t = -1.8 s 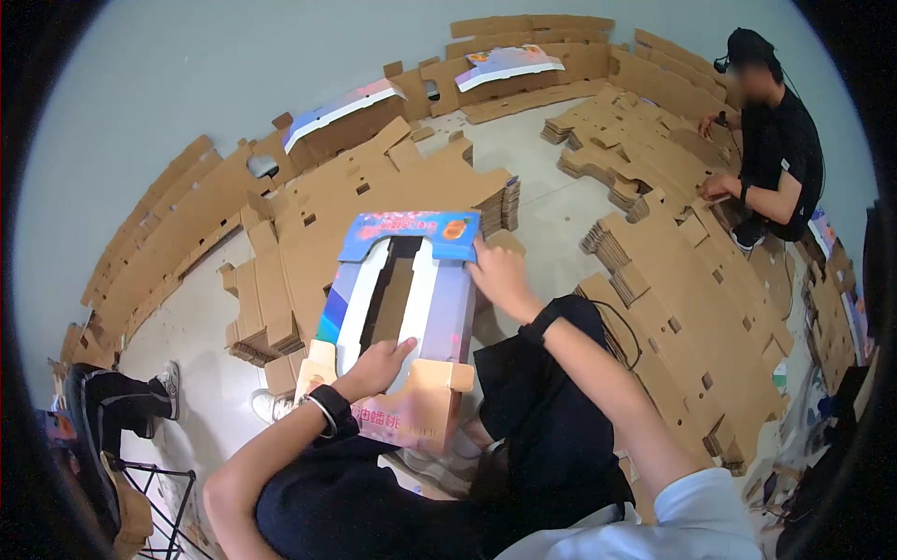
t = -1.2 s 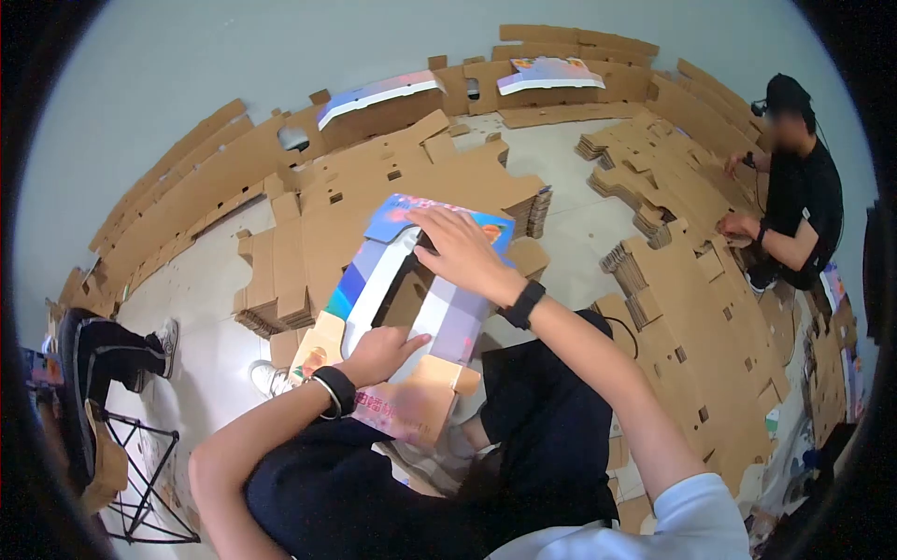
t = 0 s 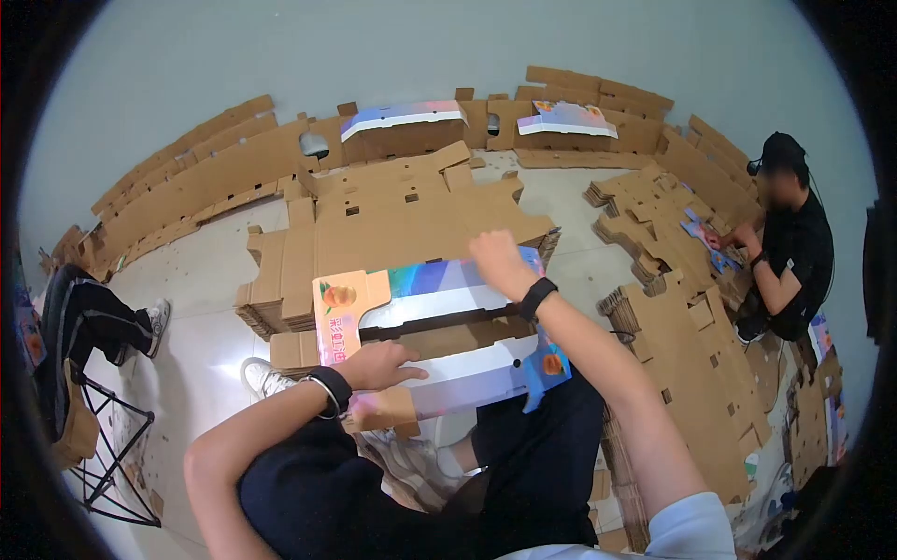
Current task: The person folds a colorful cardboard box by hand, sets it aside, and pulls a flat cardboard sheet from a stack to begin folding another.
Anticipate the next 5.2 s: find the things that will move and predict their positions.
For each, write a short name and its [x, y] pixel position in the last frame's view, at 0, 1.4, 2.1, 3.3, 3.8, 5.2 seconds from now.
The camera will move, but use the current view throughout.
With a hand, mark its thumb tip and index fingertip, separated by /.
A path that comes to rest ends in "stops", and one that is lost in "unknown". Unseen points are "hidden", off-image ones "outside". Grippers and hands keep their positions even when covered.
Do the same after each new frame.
colorful printed cardboard box: [442, 336] [434, 346] [432, 347] [455, 342] [458, 339] [427, 296]
left hand: [426, 377]/[413, 365] [408, 385]/[395, 367] [406, 381]/[394, 361] [408, 372]/[392, 355] [408, 373]/[391, 354] [399, 333]/[376, 333]
right hand: [475, 259]/[482, 251] [388, 283]/[410, 287] [393, 278]/[388, 252] [599, 360]/[592, 337] [589, 357]/[603, 338] [448, 343]/[445, 302]

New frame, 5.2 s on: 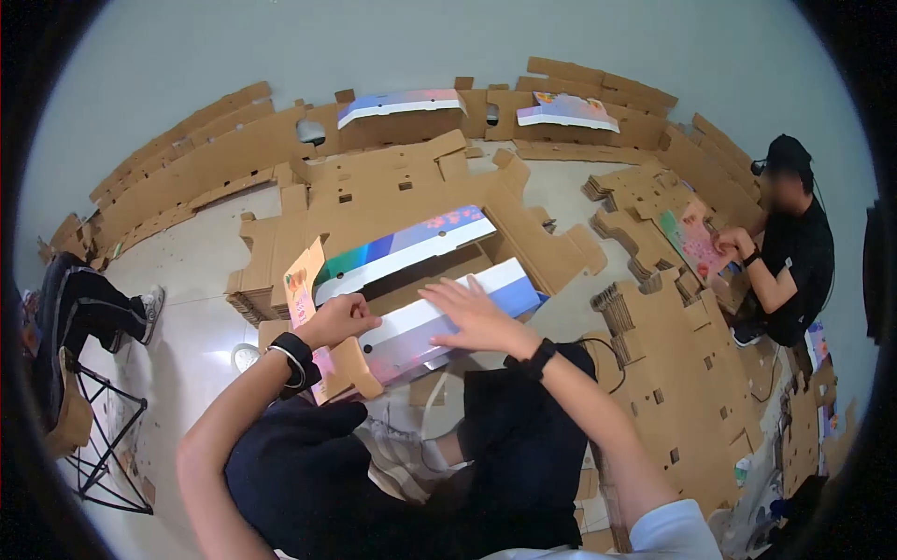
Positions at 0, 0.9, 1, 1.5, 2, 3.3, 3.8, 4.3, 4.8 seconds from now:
colorful printed cardboard box: [413, 287] [414, 265] [408, 192] [364, 149] [376, 232] [385, 239] [384, 231] stops
left hand: [383, 324]/[360, 323] [173, 325]/[176, 311] [176, 341]/[177, 331] [223, 346]/[226, 330] [279, 353]/[275, 316] [285, 361]/[285, 318] stops
right hand: [431, 336]/[429, 293] [563, 249]/[553, 233] [563, 163]/[556, 144] [410, 192]/[393, 188] [433, 305]/[415, 294] [521, 314]/[505, 271] stops

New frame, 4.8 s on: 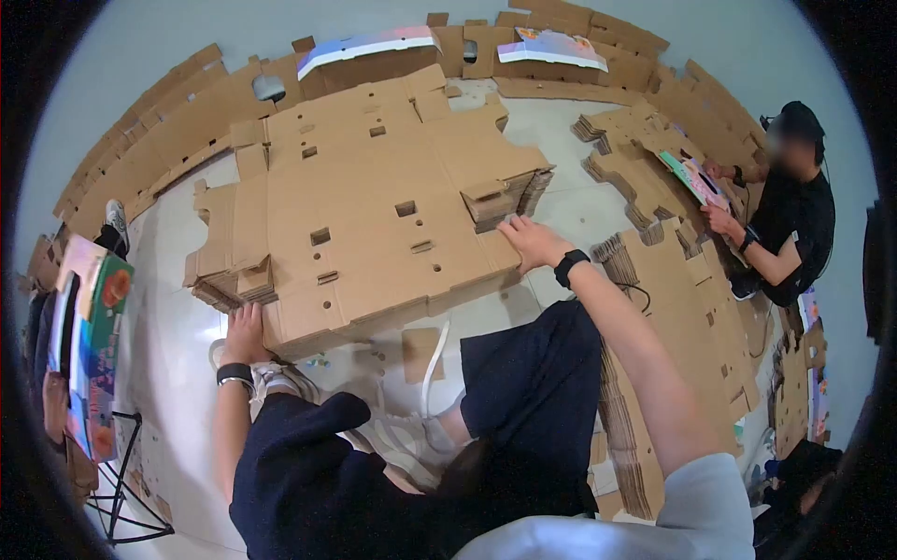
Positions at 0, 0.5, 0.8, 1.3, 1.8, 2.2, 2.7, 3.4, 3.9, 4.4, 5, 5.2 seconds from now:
colorful printed cardboard box: [87, 343] [162, 359] [184, 359] [197, 401] [198, 442] [159, 387] [371, 238] [406, 279] [407, 288] [397, 277] stops
left hand: [264, 355]/[256, 308] [174, 403]/[149, 375] [209, 394]/[174, 377] [245, 435]/[217, 438] [233, 444]/[196, 442] [200, 426]/[164, 420] [350, 328]/[348, 273] [364, 398]/[367, 340] [353, 399]/[360, 347] [351, 395]/[349, 346] stops
right hand: [522, 269]/[500, 227] [486, 283]/[468, 241] [429, 304]/[416, 263] [426, 306]/[413, 271] [432, 396]/[425, 392] [456, 405]/[447, 400] [485, 402]/[475, 396] [488, 347]/[470, 329] [469, 380]/[471, 348] [363, 399]/[361, 386] stops

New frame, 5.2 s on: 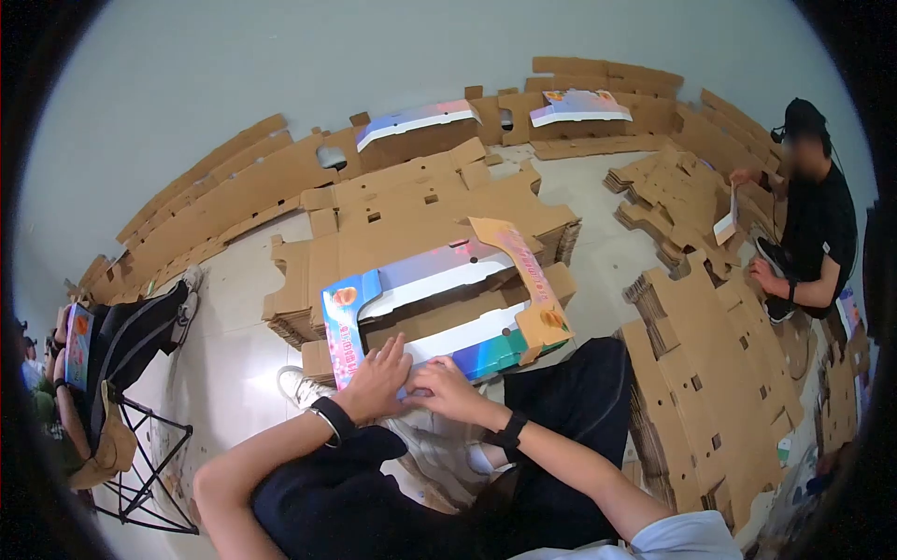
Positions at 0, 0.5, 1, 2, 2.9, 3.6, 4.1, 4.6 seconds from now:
colorful printed cardboard box: [442, 311] [441, 317] [438, 314] [439, 315] [437, 318] [431, 317] [431, 319] [435, 332]
left hand: [404, 403]/[405, 360] [400, 408]/[411, 359] [402, 407]/[413, 361] [395, 404]/[405, 354] [385, 347]/[365, 355] [322, 395]/[308, 367] [404, 399]/[380, 356] [373, 414]/[368, 393]
right hand: [407, 403]/[411, 393] [395, 296]/[394, 283] [376, 260]/[390, 266] [532, 272]/[524, 250] [478, 301]/[481, 267] [481, 302]/[484, 268] [489, 323]/[487, 297] [529, 366]/[542, 342]

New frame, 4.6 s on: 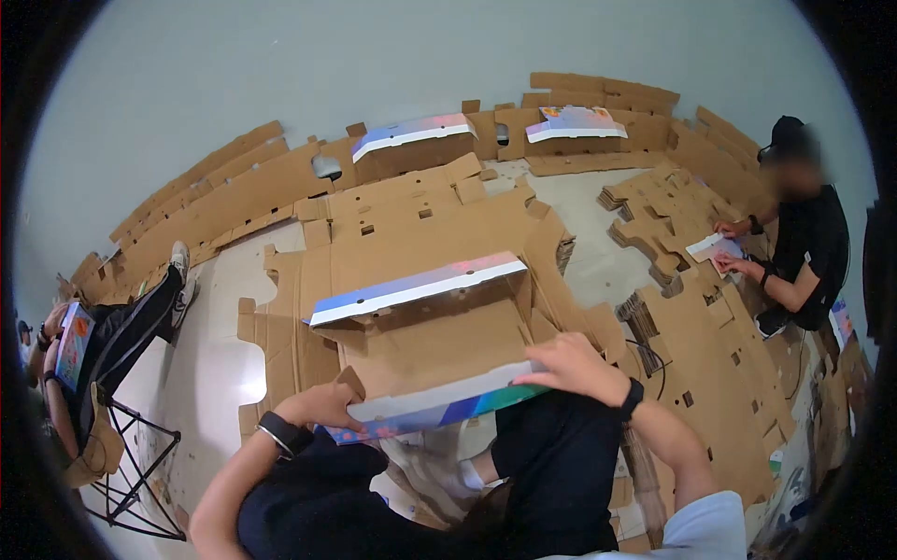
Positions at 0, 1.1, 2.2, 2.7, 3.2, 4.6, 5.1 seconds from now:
colorful printed cardboard box: [428, 350] [408, 257] [411, 273] stops
left hand: [364, 429]/[359, 409] [342, 385]/[346, 357] [309, 424]/[299, 398] [248, 438]/[235, 413] [272, 412]/[268, 391] [338, 353]/[326, 351] [334, 347]/[327, 350]
right hand: [521, 386]/[534, 362] [509, 329]/[491, 320] [505, 367]/[513, 361] [645, 424]/[623, 397] [490, 328]/[481, 315] [523, 302]/[522, 293] [520, 294]/[527, 298]

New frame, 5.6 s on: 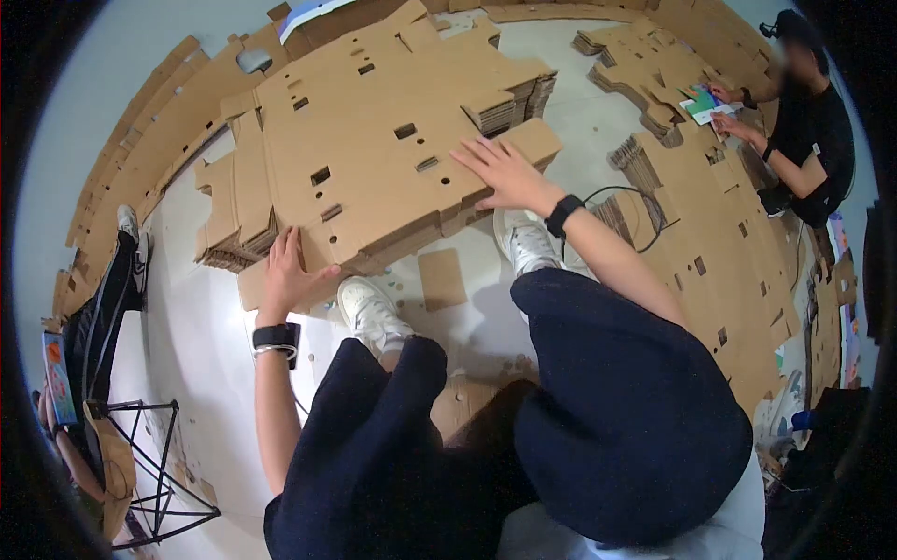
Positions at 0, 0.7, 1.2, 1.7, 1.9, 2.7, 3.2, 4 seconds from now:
left hand: [332, 270]/[294, 226] [313, 287]/[286, 244] [284, 290]/[258, 257] [250, 286]/[254, 286] [247, 288]/[254, 290] [249, 286]/[259, 289] [255, 282]/[255, 289] [351, 264]/[337, 229]
right hand: [482, 206]/[454, 151] [491, 195]/[452, 145] [541, 136]/[531, 125] [542, 124]/[538, 137] [542, 127]/[537, 137] [546, 132]/[537, 133] [543, 130]/[546, 136] [465, 200]/[448, 172]

